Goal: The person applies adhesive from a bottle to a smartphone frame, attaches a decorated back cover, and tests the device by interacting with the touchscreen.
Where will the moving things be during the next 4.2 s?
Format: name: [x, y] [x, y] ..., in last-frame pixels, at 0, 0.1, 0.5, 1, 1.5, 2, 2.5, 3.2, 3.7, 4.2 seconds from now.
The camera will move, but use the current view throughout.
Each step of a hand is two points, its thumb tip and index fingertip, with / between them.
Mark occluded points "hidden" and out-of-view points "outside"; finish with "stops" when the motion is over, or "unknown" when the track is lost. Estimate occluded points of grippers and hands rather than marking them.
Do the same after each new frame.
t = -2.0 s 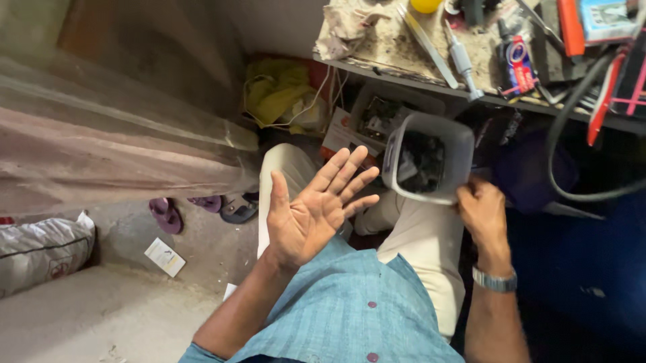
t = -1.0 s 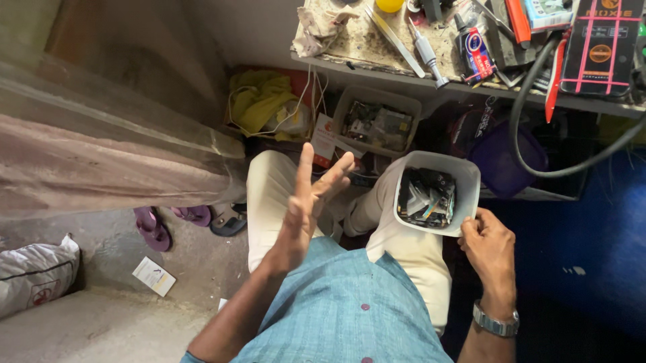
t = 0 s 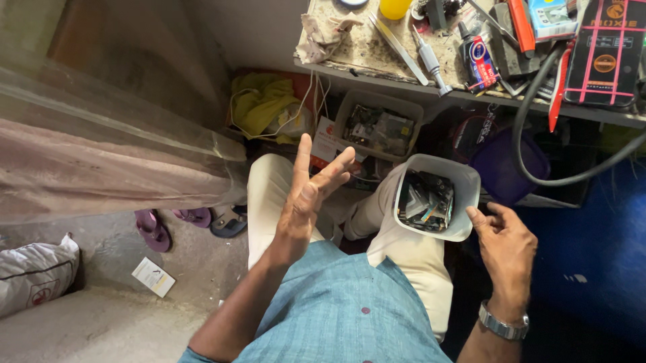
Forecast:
yellow squeeze bottle with black nozzle: [395, 7] [395, 7] [395, 7] [395, 7] outside [366, 105] [366, 104] [364, 100] [366, 95] [370, 95]
left hand: [308, 184]/[299, 135] [311, 186]/[297, 135] [326, 183]/[300, 136] [301, 175]/[287, 133] [289, 168]/[266, 121] [290, 165]/[267, 117] [293, 167]/[269, 117] [293, 163]/[273, 115] [295, 161]/[275, 114] [301, 145]/[274, 111]
right hand: [468, 211]/[492, 207] [470, 209]/[496, 205] [478, 207]/[499, 201] [442, 119]/[455, 104] outside [374, 125]/[369, 88] [372, 125]/[361, 93] [370, 117]/[358, 89] [373, 112]/[360, 85] [374, 119]/[369, 82]

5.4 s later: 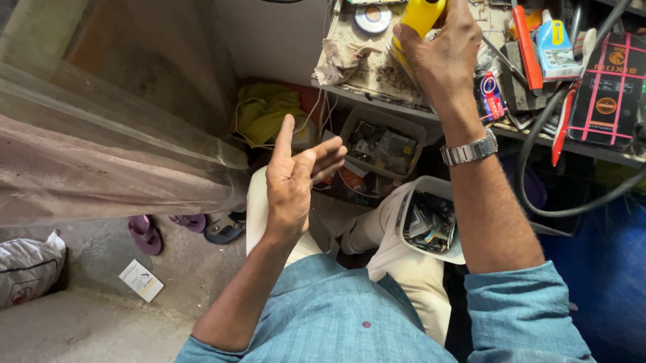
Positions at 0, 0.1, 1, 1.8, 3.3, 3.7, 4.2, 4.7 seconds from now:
crumpled stained rag: [341, 61] [341, 61] [319, 144] [351, 121] [332, 191] [302, 220] [373, 156] [356, 165]
left hand: [309, 149]/[288, 117] [308, 149]/[287, 118] [312, 177]/[280, 122] [320, 185]/[293, 131] [276, 193]/[332, 124] [272, 212]/[350, 128] [295, 214]/[321, 123] [316, 208]/[320, 125]
right hand: [401, 29]/[425, 8] [397, 27]/[430, 6] [319, 147]/[324, 139] [363, 126]/[360, 128] [348, 182]/[349, 172] [319, 207]/[320, 190] [377, 154]/[382, 145] [361, 169]/[360, 158]

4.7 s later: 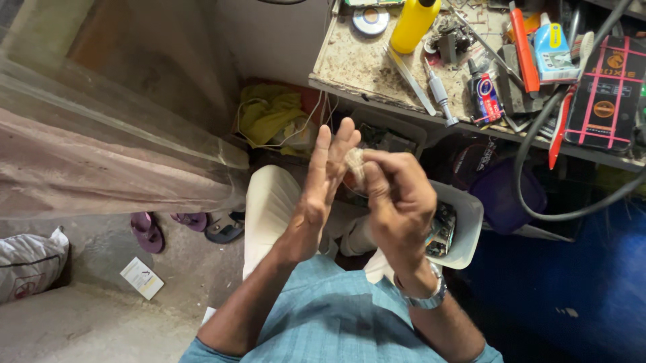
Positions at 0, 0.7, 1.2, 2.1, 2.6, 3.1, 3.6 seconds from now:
translucent square plastic tub of phone parts: [443, 224] [443, 224] [439, 225] [322, 211] [368, 232] [367, 233] [375, 242]
crumpled stained rag: [356, 166] [334, 57] [357, 62] hidden hidden hidden hidden
left hand: [315, 207]/[321, 126] [342, 60]/[330, 31] [329, 47]/[320, 26] [289, 218]/[287, 181] [332, 230]/[311, 186] [329, 225]/[309, 182] [335, 237]/[316, 183]
right hand: [361, 170]/[359, 158] [431, 207]/[451, 176] [463, 250]/[471, 240] [388, 274]/[388, 266] [366, 266]/[370, 220] [363, 265]/[355, 250] [353, 261]/[363, 206]

